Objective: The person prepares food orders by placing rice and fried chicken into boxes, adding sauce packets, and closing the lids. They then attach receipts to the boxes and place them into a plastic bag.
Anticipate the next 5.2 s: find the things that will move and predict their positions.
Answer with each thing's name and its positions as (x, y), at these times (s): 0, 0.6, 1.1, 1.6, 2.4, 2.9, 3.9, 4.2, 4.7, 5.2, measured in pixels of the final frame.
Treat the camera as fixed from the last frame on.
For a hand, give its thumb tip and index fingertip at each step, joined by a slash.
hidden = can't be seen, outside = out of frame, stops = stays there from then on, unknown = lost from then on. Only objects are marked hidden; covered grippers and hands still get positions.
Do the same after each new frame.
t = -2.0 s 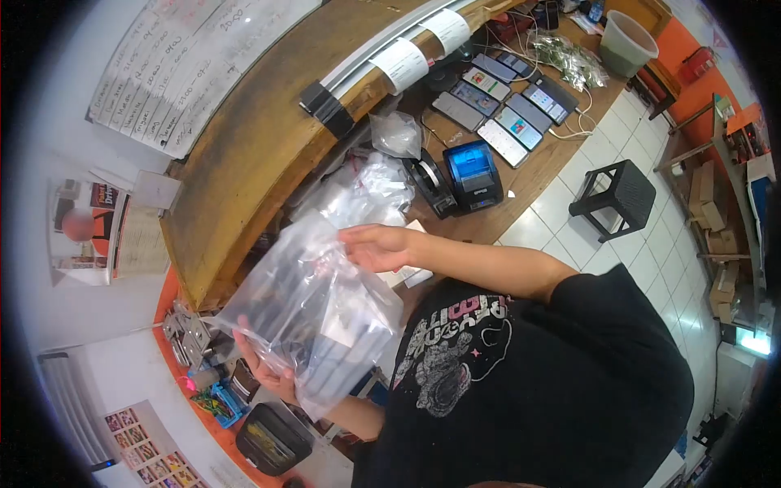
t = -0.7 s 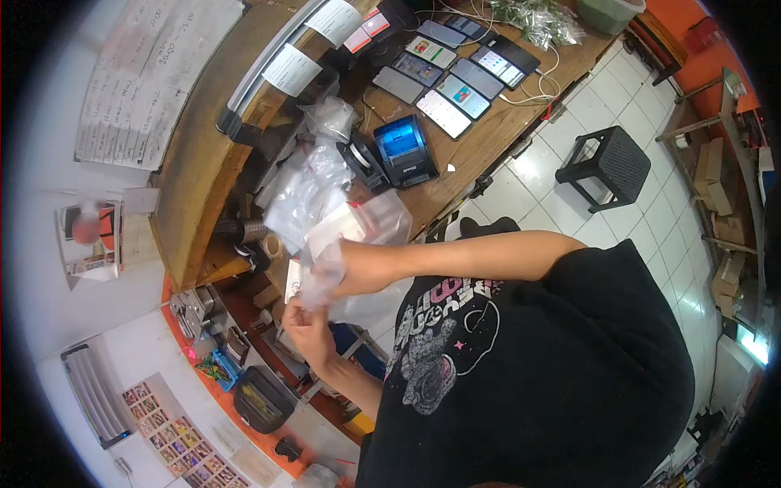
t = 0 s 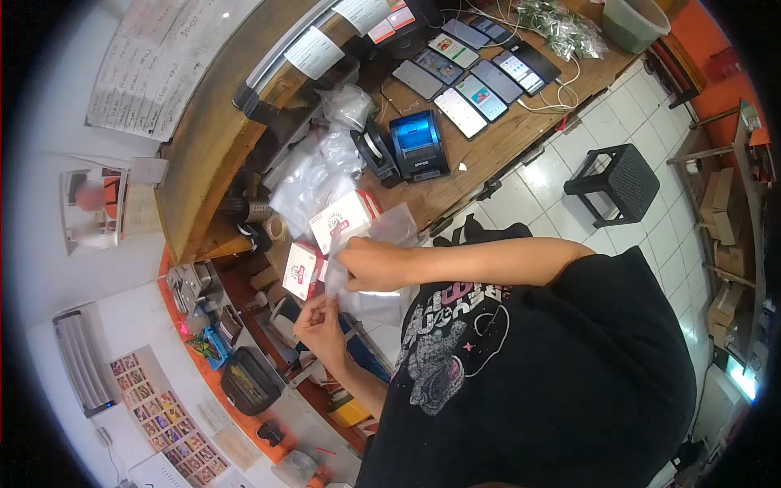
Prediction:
clear plastic bag: (372, 262) (310, 252) (325, 273) (306, 258) (330, 320) (325, 338) (347, 263) (342, 256) (349, 275) (329, 256)
red and white fried chicken box: (342, 220) (342, 220) (342, 220) (342, 220) (342, 220) (342, 220) (342, 220) (325, 211) (290, 246) (375, 248)
left hand: (327, 298)/(327, 298) (301, 304)/(288, 297) (295, 307)/(297, 317) (282, 301)/(250, 301) (314, 368)/(303, 355) (311, 379)/(300, 365) (324, 296)/(307, 269) (333, 291)/(316, 258) (340, 281)/(320, 249) (323, 292)/(302, 259)
right hand: (352, 280)/(356, 269) (333, 251)/(331, 245) (369, 242)/(368, 243) (342, 203)/(328, 196) (351, 309)/(361, 300) (337, 252)/(340, 261) (364, 255)/(360, 249) (322, 223)/(296, 210) (296, 261)/(256, 221) (375, 257)/(354, 244)

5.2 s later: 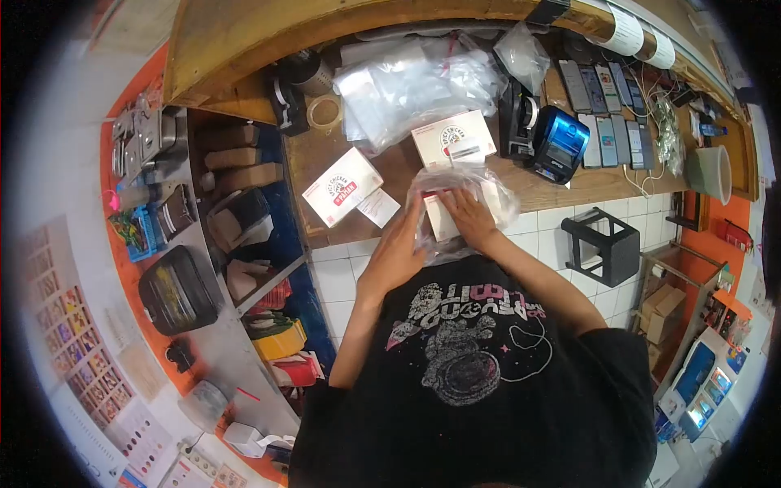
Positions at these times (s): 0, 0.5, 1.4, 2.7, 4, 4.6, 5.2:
red and white fried chicken box with receipt: (453, 139) (453, 139) (444, 142) (444, 131) (460, 205) stops
clear disposable plastic gloves: hidden hidden hidden hidden (458, 62) (519, 86) (550, 149)
left hand: (422, 247)/(416, 191) (409, 255)/(406, 205) (411, 247)/(404, 198) (418, 240)/(411, 191) (410, 257)/(407, 213) (480, 108)/(475, 83) (467, 96)/(468, 93)
right hand: (460, 220)/(443, 193) (476, 152)/(480, 136) (460, 132)/(472, 120) (468, 172)/(467, 97) (460, 72)/(471, 68) (530, 87)/(530, 90) (559, 152)/(555, 147)

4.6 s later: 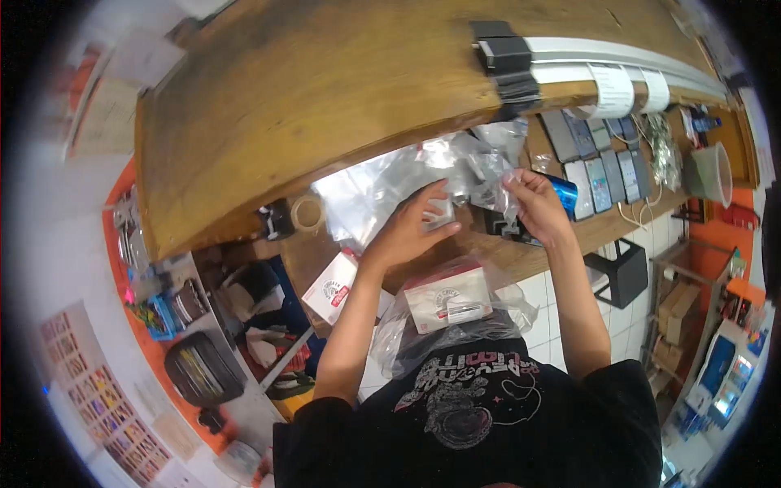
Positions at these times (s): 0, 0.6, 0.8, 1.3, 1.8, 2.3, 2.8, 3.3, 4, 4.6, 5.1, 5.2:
clear plastic bag: (451, 315) (451, 315) (451, 315) (451, 315) (451, 315) (451, 315) (440, 292) (444, 320) (427, 270) (424, 281) (429, 274) (431, 273)
red and white fried chicken box with receipt: (448, 299) (448, 299) (448, 299) (448, 299) (448, 299) (448, 299) (458, 297) (448, 319) (429, 279) (434, 273) stops
clear disposable plastic gloves: (492, 181) (530, 241) (538, 250) (509, 229) (435, 225) (464, 329) (419, 281) hidden hidden hidden hidden hidden
left hand: (450, 223)/(443, 192) (444, 181)/(445, 176) (441, 169)/(441, 164) (452, 189)/(443, 176) (417, 210)/(415, 215) (436, 365)/(457, 346) (448, 273)/(435, 264) (382, 343)/(387, 338) (422, 293)/(402, 264) (445, 277)/(434, 256) stops
right hand: (504, 181)/(504, 181) (540, 243)/(535, 238) (546, 254)/(542, 249) (522, 223)/(511, 221) (463, 211)/(457, 209) (474, 237)/(480, 180) (499, 307)/(496, 281) (504, 343)/(505, 306) (438, 289)/(429, 258) (445, 289)/(433, 272) (507, 129)/(508, 126) (508, 130)/(510, 128)

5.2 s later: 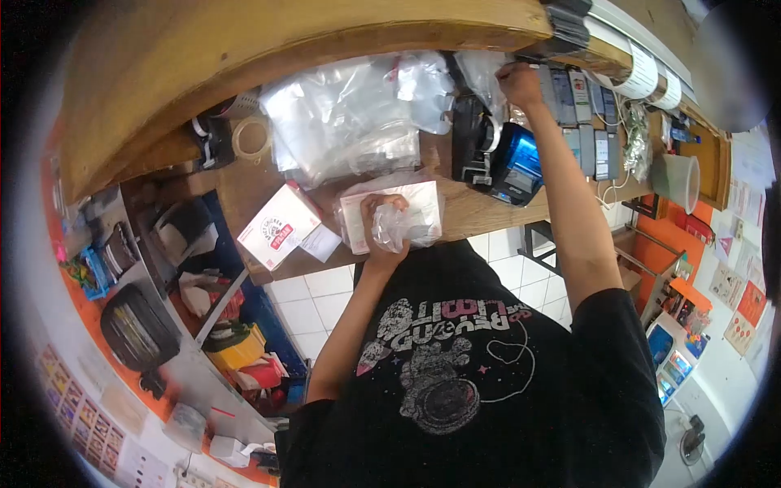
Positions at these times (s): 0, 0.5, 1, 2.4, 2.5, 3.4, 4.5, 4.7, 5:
clear plastic bag: (390, 216) (396, 214) (393, 219) (401, 213) (402, 213) (399, 193) (388, 200) stops
red and white fried chicken box with receipt: (390, 216) (390, 216) (390, 216) (390, 216) (390, 216) (402, 199) (376, 201) stops
white printed order receipt: (666, 89) (666, 89) (666, 89) (666, 89) (666, 89) (666, 89) (497, 228) (483, 230) (486, 228)
left hand: (405, 220)/(402, 203) (397, 233)/(400, 222) (391, 243)/(392, 232) (395, 241)/(389, 231) (397, 242)/(391, 233) (368, 208)/(355, 200) (471, 209)/(469, 199) (473, 208)/(472, 198) (474, 203)/(476, 197)
right hand: (497, 77)/(499, 76) (487, 172)/(483, 172) (406, 236)/(402, 228) (413, 244)/(410, 241) (409, 241)/(407, 238) (513, 202)/(514, 191) (499, 205)/(492, 190) (485, 177)/(476, 174) (486, 209)/(481, 214)

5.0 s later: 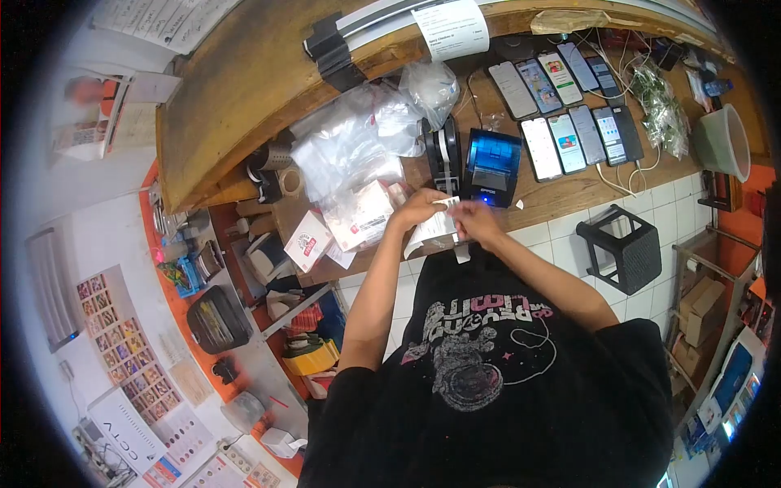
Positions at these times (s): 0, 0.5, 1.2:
white printed order receipt: (434, 226) (451, 228) (393, 269)
left hand: (445, 209)/(451, 204) (454, 193)/(463, 197) (380, 258)/(381, 250)
right hand: (450, 212)/(448, 217) (460, 240)/(459, 246) (416, 249)/(422, 250)

